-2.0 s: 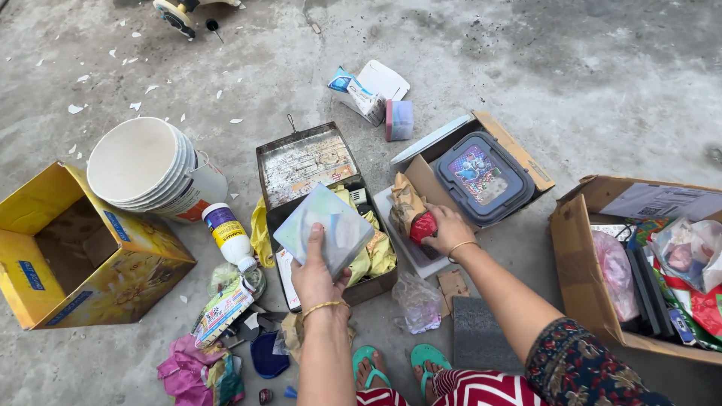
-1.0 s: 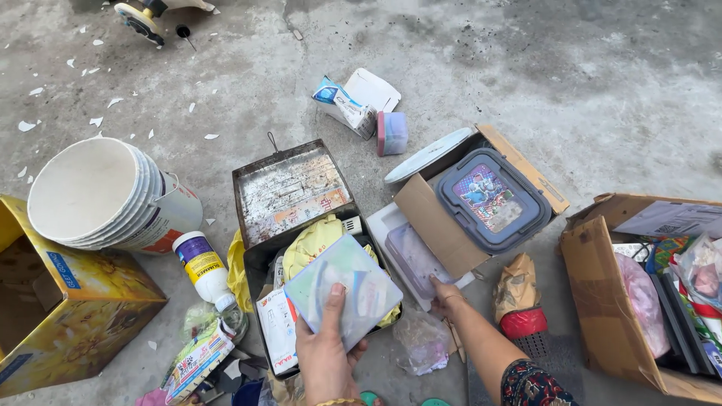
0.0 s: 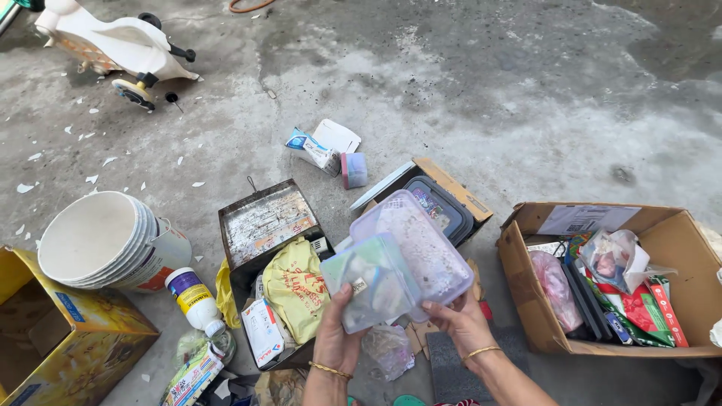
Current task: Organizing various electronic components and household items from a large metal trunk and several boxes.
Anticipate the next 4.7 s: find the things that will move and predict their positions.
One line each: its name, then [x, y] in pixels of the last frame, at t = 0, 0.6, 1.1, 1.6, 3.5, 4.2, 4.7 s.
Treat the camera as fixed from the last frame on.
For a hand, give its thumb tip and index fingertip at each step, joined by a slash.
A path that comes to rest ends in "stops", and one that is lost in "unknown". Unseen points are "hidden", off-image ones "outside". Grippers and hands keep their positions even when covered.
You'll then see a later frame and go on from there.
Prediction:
small square clear plastic box: [371, 282] [308, 268] [345, 265] [348, 267] outside hidden hidden
lavender plastic box with hinged lid: [413, 248] [297, 264] [332, 266] [331, 273] outside hidden hidden
dark blue basket with cartoon lid: [438, 208] [428, 210] [412, 208] [405, 210] outside hidden hidden
left hand: [343, 289]/[351, 275] [291, 285]/[297, 270] [325, 274]/[337, 267] [332, 270]/[337, 265] outside unknown
right hand: [427, 306]/[442, 274] [446, 218]/[466, 214] [434, 221]/[451, 202] [409, 227]/[436, 207] outside unknown

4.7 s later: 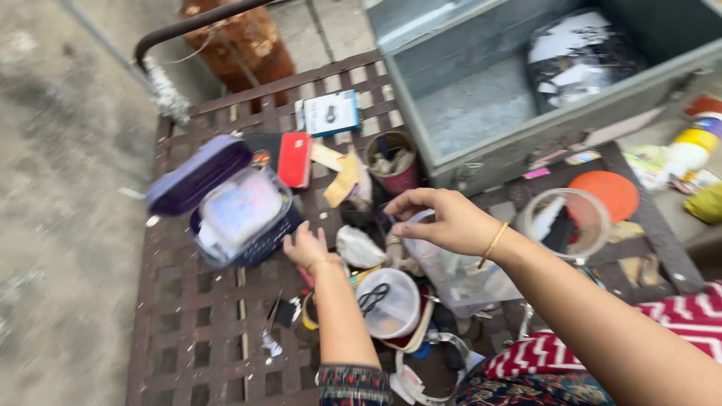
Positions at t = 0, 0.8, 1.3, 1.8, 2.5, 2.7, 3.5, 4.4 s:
left hand: [307, 223]/[290, 230] [690, 178]/[689, 174] outside outside outside outside outside outside
right hand: [397, 235]/[390, 216] outside outside outside outside outside outside outside

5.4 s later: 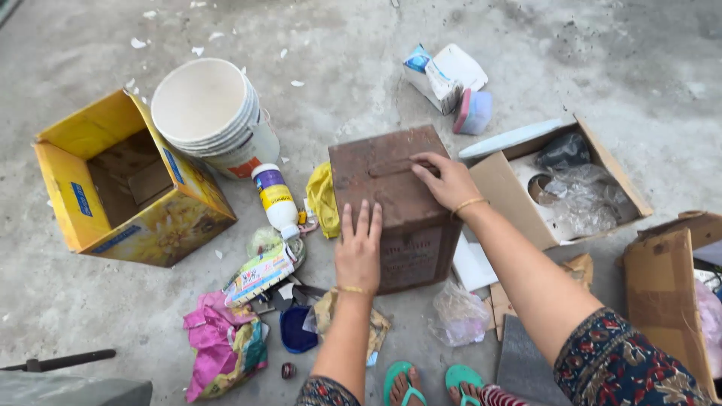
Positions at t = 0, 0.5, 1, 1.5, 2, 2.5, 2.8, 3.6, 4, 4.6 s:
rusty brown tin with hinged lid: [395, 209] [398, 220] [414, 194] [456, 134] [457, 136] [411, 225] stops
left hand: [369, 236]/[376, 203] [380, 264]/[357, 279] unknown
right hand: [410, 176]/[412, 157] [378, 227]/[400, 217] [395, 186]/[413, 187] [438, 146]/[454, 113] [442, 147]/[453, 113] [330, 325]/[318, 285] outside outside outside outside

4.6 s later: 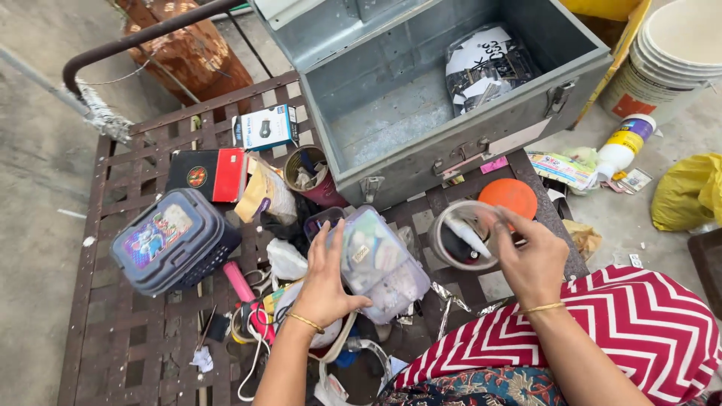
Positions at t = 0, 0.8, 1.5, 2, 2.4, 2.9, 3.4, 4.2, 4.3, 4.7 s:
small square clear plastic box: [370, 250] [243, 262] [252, 266] [232, 269] [218, 268] stops
lavender plastic box with hinged lid: [380, 268] [380, 268] [383, 281] [381, 330] [528, 242] [551, 206] [573, 221] hidden outside [415, 289]
left hand: [372, 304]/[336, 219] [272, 299]/[204, 260] [266, 303]/[218, 261] [255, 285]/[233, 261] [456, 331]/[451, 298] [451, 319]/[457, 289] [451, 302]/[448, 268] [514, 386]/[511, 361] [581, 366]/[570, 346] [306, 255]/[315, 254]
right hand: [493, 223]/[496, 210] [487, 226]/[498, 209] [397, 307]/[428, 268] [412, 325]/[413, 310] [590, 238]/[570, 248] [626, 191]/[597, 198] [671, 262]/[611, 227] unknown

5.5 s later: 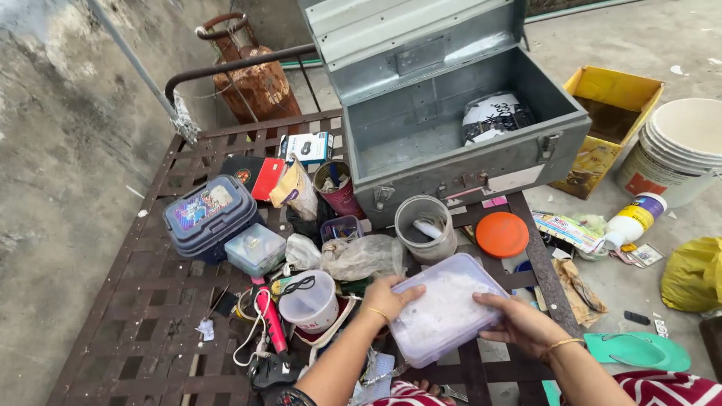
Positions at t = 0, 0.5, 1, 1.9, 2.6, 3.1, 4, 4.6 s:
lavender plastic box with hinged lid: [446, 309] [439, 268] [454, 267] [454, 266] [470, 293] [475, 219] [346, 279] [324, 272]
white lace cloth: hidden hidden hidden [461, 278] [465, 299] [475, 217] [342, 276] [321, 277]
left hand: [424, 296]/[408, 286] [432, 307]/[395, 253] [441, 303]/[428, 259] [441, 283]/[402, 255] [412, 300]/[409, 299] [420, 219]/[411, 236] [288, 279]/[285, 277] [293, 291]/[291, 293]
right hand: [477, 299]/[474, 305] [470, 275]/[462, 280] [472, 305]/[462, 247] [471, 259]/[490, 235] [501, 262]/[496, 244] [507, 166]/[511, 156] [378, 234]/[374, 233] [338, 267]/[340, 244]

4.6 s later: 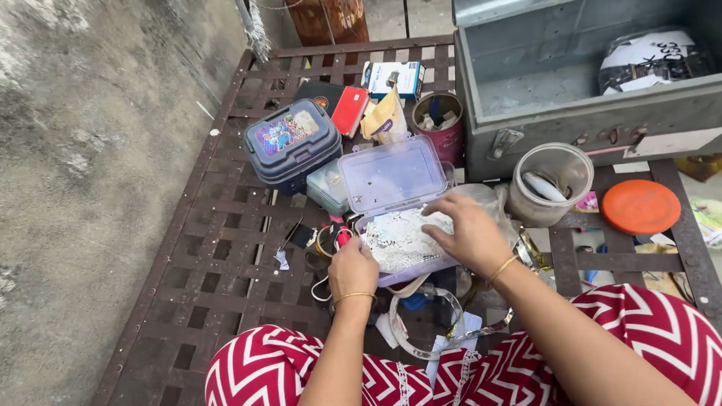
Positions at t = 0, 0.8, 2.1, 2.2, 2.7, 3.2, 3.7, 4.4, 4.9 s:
lavender plastic box with hinged lid: [404, 231] [426, 256] [429, 261] [430, 261] [435, 260] [436, 254] [426, 247] [418, 253] [415, 241]
white lace cloth: [404, 238] [500, 190] [488, 184] [492, 179] [494, 173] [498, 170] [472, 198] [471, 205] [391, 246]
light blue printed packet: hidden [431, 238] [458, 202] [461, 197] [461, 191] [465, 186] [433, 205] [425, 211] [376, 220]
gold textured band: hidden [391, 249] [391, 249] [391, 249] [398, 259] [402, 274] [402, 274] [402, 274] hidden
left hand: [366, 247]/[361, 248] [384, 257]/[373, 220] [391, 270]/[387, 222] [395, 265]/[386, 222] [390, 243]/[386, 230] [393, 265]/[386, 216] [379, 230]/[384, 213] [372, 218]/[382, 213] [363, 213]/[374, 210]
right hand: [427, 231]/[433, 203] [520, 192]/[516, 179] [477, 216]/[474, 202] [478, 211]/[475, 196] [476, 205]/[474, 189] [477, 201]/[476, 183] [462, 219]/[463, 196] [457, 233]/[458, 205] [410, 274]/[406, 230]

